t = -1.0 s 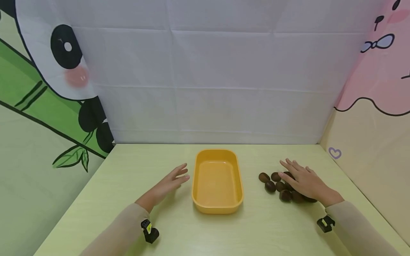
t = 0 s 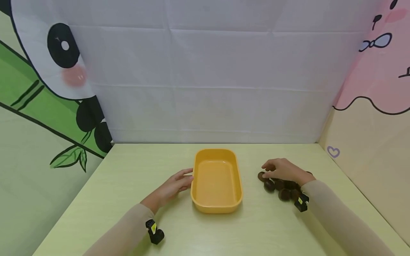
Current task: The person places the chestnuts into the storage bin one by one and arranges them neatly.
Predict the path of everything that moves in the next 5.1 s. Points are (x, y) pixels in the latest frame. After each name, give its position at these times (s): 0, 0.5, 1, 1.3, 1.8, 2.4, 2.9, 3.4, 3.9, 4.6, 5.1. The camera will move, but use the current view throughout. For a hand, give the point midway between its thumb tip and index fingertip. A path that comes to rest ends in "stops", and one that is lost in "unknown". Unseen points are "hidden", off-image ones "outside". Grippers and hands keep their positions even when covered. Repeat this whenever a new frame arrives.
brown chestnut: (262, 176) (262, 176) (260, 171) (251, 160) (219, 153) (205, 161) stops
right hand: (256, 171) (254, 175) (253, 170) (244, 160) (213, 153) (199, 161) (198, 164) (199, 161) (210, 155) (254, 176) (259, 185)

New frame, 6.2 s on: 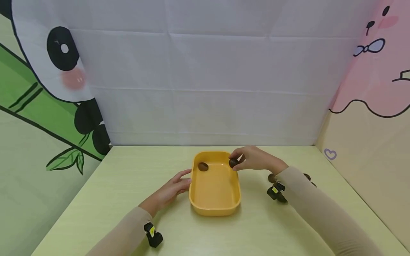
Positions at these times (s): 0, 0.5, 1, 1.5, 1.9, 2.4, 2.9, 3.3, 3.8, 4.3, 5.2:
brown chestnut: (234, 164) (209, 165) (203, 171) stops
brown chestnut: (283, 198) (283, 198) (283, 198) (283, 198) (283, 198) (283, 198) (283, 198) (283, 198) (282, 196) (281, 197) (249, 175)
right hand: (225, 164) (201, 167) (196, 172) (194, 174) (195, 171) (198, 167) (217, 164) (247, 179) (271, 194) (272, 197) (241, 177)

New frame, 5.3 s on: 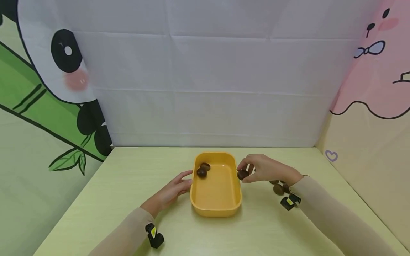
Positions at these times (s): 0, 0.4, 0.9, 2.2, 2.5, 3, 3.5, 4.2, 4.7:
brown chestnut: (243, 174) (217, 173) (203, 178) (200, 180) stops
right hand: (234, 176) (209, 174) (196, 179) (196, 179) (201, 173) (228, 169) (260, 179) (269, 189) (268, 188)

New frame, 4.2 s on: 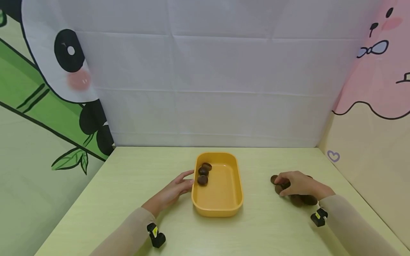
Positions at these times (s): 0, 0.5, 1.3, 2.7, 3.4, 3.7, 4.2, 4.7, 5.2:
brown chestnut: (279, 189) (278, 188) (240, 168) (201, 190) stops
right hand: (270, 189) (270, 188) (233, 170) (196, 190) (196, 187) (199, 182) (227, 168) (261, 173) (265, 180)

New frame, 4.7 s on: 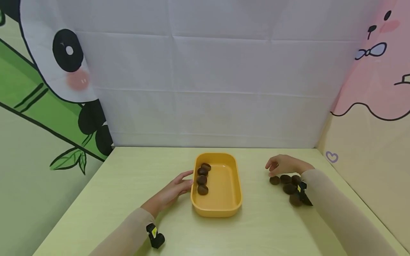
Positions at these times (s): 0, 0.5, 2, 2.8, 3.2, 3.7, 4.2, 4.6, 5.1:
brown chestnut: (274, 180) (274, 180) (229, 179) (204, 201) stops
right hand: (261, 172) (265, 180) (221, 179) (196, 201) (195, 199) (210, 188) (245, 182) (273, 192) (284, 200)

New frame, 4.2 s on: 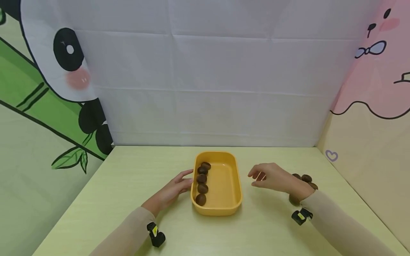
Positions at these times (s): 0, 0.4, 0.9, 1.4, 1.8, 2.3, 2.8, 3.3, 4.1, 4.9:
brown chestnut: (294, 200) (294, 200) (295, 198) (295, 199) (278, 182) (234, 163) (214, 160) (214, 165) stops
right hand: (244, 181) (273, 191) (284, 198) (283, 198) (267, 183) (224, 165) (206, 160) (206, 163) (205, 164) (208, 159)

